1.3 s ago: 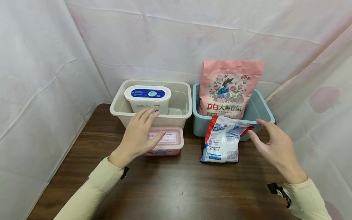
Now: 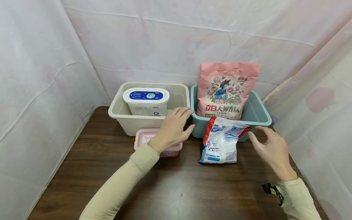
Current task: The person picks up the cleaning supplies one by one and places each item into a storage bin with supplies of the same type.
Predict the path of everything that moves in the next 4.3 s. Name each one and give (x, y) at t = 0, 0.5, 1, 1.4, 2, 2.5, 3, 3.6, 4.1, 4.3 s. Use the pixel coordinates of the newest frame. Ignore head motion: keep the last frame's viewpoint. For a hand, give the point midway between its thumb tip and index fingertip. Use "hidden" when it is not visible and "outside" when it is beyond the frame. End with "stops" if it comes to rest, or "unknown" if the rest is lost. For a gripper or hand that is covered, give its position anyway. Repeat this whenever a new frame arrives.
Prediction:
small white, red and blue detergent bag: (222, 141) (222, 141) (222, 141) (222, 141) (222, 141) (223, 142) (224, 144) (226, 150) (228, 154) (228, 155)
left hand: (193, 118) (198, 120) (201, 121) stops
right hand: (254, 131) (253, 133) (247, 134) (244, 136) (242, 135) (242, 134) (244, 135) (248, 138) (251, 138) (254, 138)

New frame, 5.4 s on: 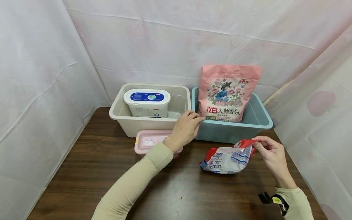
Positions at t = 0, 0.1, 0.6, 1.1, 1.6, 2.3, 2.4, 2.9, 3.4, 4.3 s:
small white, red and blue detergent bag: (228, 158) (228, 159) (230, 160) (232, 163) (232, 163) (237, 161) (237, 160) (238, 159) (241, 157) (247, 151)
right hand: (253, 142) (253, 142) (254, 143) (254, 144) (254, 143) (262, 141) (262, 141) (263, 139) (269, 137) (277, 129)

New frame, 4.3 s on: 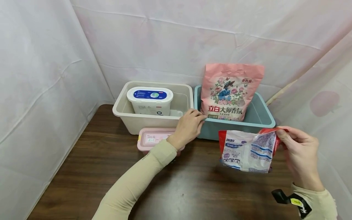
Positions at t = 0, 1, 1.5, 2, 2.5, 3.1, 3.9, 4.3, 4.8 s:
small white, red and blue detergent bag: (249, 150) (254, 147) (257, 142) (259, 135) (259, 135) (262, 130) stops
left hand: (206, 119) (206, 119) (205, 119) (205, 119) (205, 120) (206, 120) (205, 126) (206, 127) (205, 131)
right hand: (279, 129) (288, 122) (295, 115) (299, 106) (299, 105) (305, 99) (305, 97) stops

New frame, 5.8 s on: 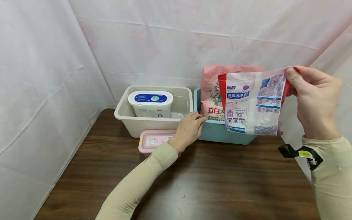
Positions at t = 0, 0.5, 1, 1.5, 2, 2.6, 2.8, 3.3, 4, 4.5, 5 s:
small white, red and blue detergent bag: (253, 103) (252, 103) (253, 104) (252, 104) (254, 104) (257, 104) (258, 102) (246, 110) (238, 116) (240, 120) (250, 123)
left hand: (205, 120) (206, 123) (205, 127) (205, 128) (206, 129) (208, 130) stops
right hand: (290, 67) (290, 66) (290, 66) (289, 65) (289, 64) (289, 65) (290, 64) (273, 78) (261, 94) (262, 98) (269, 102)

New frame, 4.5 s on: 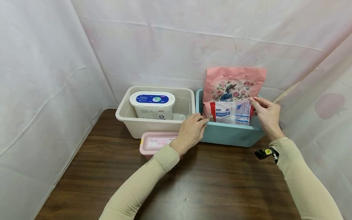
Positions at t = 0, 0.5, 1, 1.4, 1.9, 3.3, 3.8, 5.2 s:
small white, red and blue detergent bag: (232, 114) (240, 117) (242, 117) (246, 119) (253, 122) stops
right hand: (251, 97) (257, 99) (258, 101) (263, 99) (268, 96) (269, 101) (271, 105) (255, 120)

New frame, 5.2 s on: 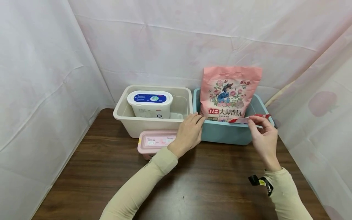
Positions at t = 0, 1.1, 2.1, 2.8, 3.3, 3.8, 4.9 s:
left hand: (203, 122) (202, 128) (205, 135) (195, 137) (188, 138) (185, 139) (159, 138)
right hand: (251, 119) (238, 124) (221, 126) (208, 128) (197, 125) (190, 122) (180, 123)

